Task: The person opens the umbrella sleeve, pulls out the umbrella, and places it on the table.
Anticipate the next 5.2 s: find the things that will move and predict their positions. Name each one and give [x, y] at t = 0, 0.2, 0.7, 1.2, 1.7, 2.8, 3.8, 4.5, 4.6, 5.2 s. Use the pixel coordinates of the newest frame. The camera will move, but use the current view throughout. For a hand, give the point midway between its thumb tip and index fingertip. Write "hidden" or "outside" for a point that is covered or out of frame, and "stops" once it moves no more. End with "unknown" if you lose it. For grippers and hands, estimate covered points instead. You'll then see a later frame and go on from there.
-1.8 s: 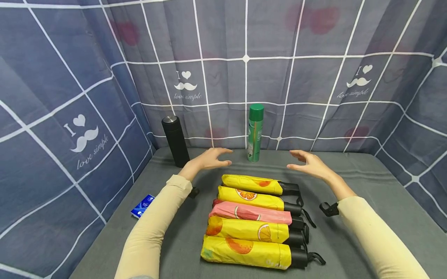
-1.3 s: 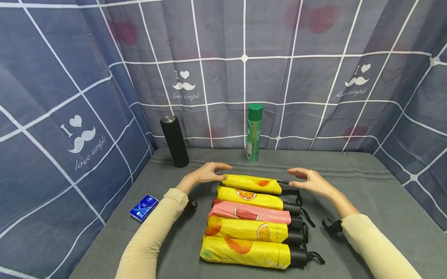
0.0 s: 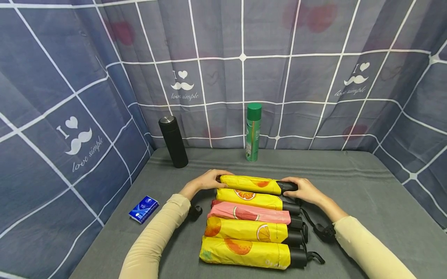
yellow fruit-print umbrella sleeve: [250, 184] [250, 184] [250, 171] [252, 167] [241, 164] [230, 164] [225, 177] stops
black folded umbrella with yellow tip: [288, 187] [288, 187] [291, 172] [296, 169] [290, 165] [295, 167] [303, 178] [305, 181] [305, 182] [310, 187]
left hand: [229, 182] [229, 182] [229, 169] [227, 163] [216, 160] [204, 162] [200, 172] [202, 175] [201, 173] [218, 178]
right hand: [282, 189] [282, 188] [286, 174] [289, 170] [295, 167] [315, 170] [326, 183] [325, 186] [325, 185] [311, 182]

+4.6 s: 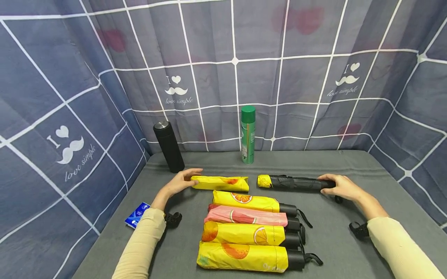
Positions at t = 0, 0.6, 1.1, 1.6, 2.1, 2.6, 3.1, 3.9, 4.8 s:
yellow orange-slice umbrella sleeve: [246, 201] [246, 201] [246, 201] [246, 202] [246, 195] [246, 187] [246, 184] [230, 181] [226, 185]
black folded umbrella with yellow tip: [288, 209] [288, 209] [288, 209] [287, 208] [290, 197] [292, 191] [295, 185] [298, 185] [305, 188]
left hand: [197, 176] [214, 182] [221, 196] [224, 202] [222, 193] [220, 184] [220, 184] [204, 180] [195, 183]
right hand: [320, 185] [306, 182] [287, 204] [281, 211] [283, 199] [282, 191] [286, 185] [307, 182] [329, 190]

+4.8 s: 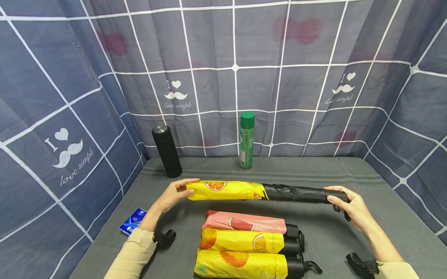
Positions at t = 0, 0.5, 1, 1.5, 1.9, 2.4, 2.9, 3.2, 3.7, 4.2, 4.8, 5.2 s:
yellow orange-slice umbrella sleeve: [225, 190] [220, 195] [218, 200] stops
black folded umbrella with yellow tip: [304, 194] [302, 201] [301, 202] [300, 202] [298, 198] stops
pink watermelon-print umbrella sleeve: [244, 222] [244, 222] [244, 222] [244, 222] [244, 222] [244, 222] [244, 222] [245, 223] [245, 223] [247, 221] [245, 206] [246, 201]
black folded umbrella with pink tip: [293, 230] [293, 230] [293, 230] [293, 230] [293, 230] [293, 230] [293, 230] [292, 230] [293, 230] [292, 230] [291, 208] [295, 201]
left hand: [194, 188] [196, 191] [194, 195] [195, 198] [194, 197] [195, 194] [220, 215] [223, 221] [226, 224] [226, 220] [224, 207] [224, 201]
right hand: [328, 195] [331, 201] [328, 202] [326, 201] [323, 198] [322, 200] [320, 197] [321, 197] [322, 198] [322, 194] [298, 203] [289, 203]

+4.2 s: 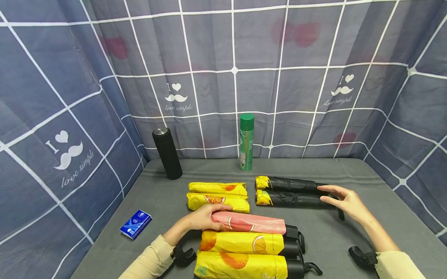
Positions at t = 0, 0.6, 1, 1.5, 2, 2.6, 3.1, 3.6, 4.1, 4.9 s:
pink watermelon-print umbrella sleeve: [247, 222] [245, 207] [245, 202] [244, 203] [240, 202] [232, 202] [225, 205] [216, 206] [216, 216] [216, 215]
black folded umbrella with pink tip: [292, 231] [291, 209] [294, 202] [295, 201] [298, 199] [300, 200] [302, 205] [306, 205] [307, 212] [301, 211]
left hand: [226, 221] [224, 208] [224, 202] [222, 203] [217, 200] [208, 200] [200, 204] [192, 205] [195, 211] [195, 209]
right hand: [322, 195] [297, 204] [288, 204] [288, 204] [295, 200] [307, 201] [325, 206] [342, 210] [342, 213] [333, 213]

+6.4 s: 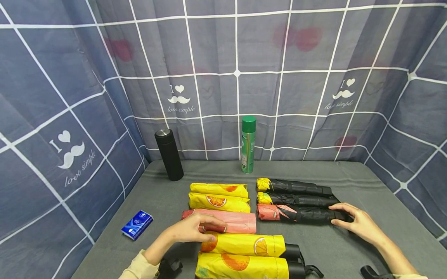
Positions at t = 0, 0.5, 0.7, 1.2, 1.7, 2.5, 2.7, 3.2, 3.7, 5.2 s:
yellow citrus-print umbrella sleeve: [243, 244] [243, 245] [244, 245] [245, 244] [245, 236] [246, 222] [246, 221] [247, 220] [255, 217] [231, 217]
black folded umbrella with yellow tip: [293, 251] [293, 252] [293, 252] [293, 251] [291, 243] [295, 222] [296, 220] [300, 220] [311, 219] [324, 221]
left hand: [218, 234] [221, 243] [221, 244] [225, 245] [224, 236] [223, 223] [224, 221] [225, 221] [222, 218] [196, 215]
right hand: [331, 217] [331, 218] [331, 217] [335, 214] [328, 206] [290, 223] [288, 225] [291, 223] [302, 220] [355, 224]

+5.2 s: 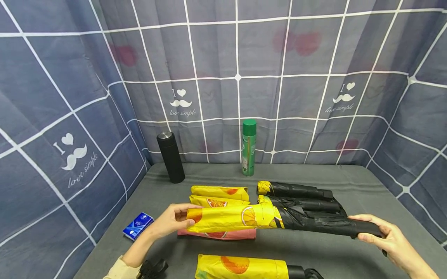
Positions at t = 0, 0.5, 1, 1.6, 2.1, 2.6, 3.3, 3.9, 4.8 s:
yellow citrus-print umbrella sleeve: [230, 219] [225, 232] [224, 242] [225, 239] stops
black folded umbrella with yellow tip: [325, 224] [324, 228] [318, 236] [315, 234] [313, 234] stops
umbrella in yellow orange-print sleeve: [248, 269] [248, 269] [248, 269] [248, 269] [248, 269] [248, 269] [248, 268] [248, 261] [252, 241]
left hand: [196, 217] [192, 225] [195, 237] [199, 231] [197, 227] [195, 232] [220, 272] [216, 256] [216, 238]
right hand: [355, 227] [359, 232] [352, 238] [346, 236] [343, 237] [341, 239] [346, 232] [328, 236] [301, 244]

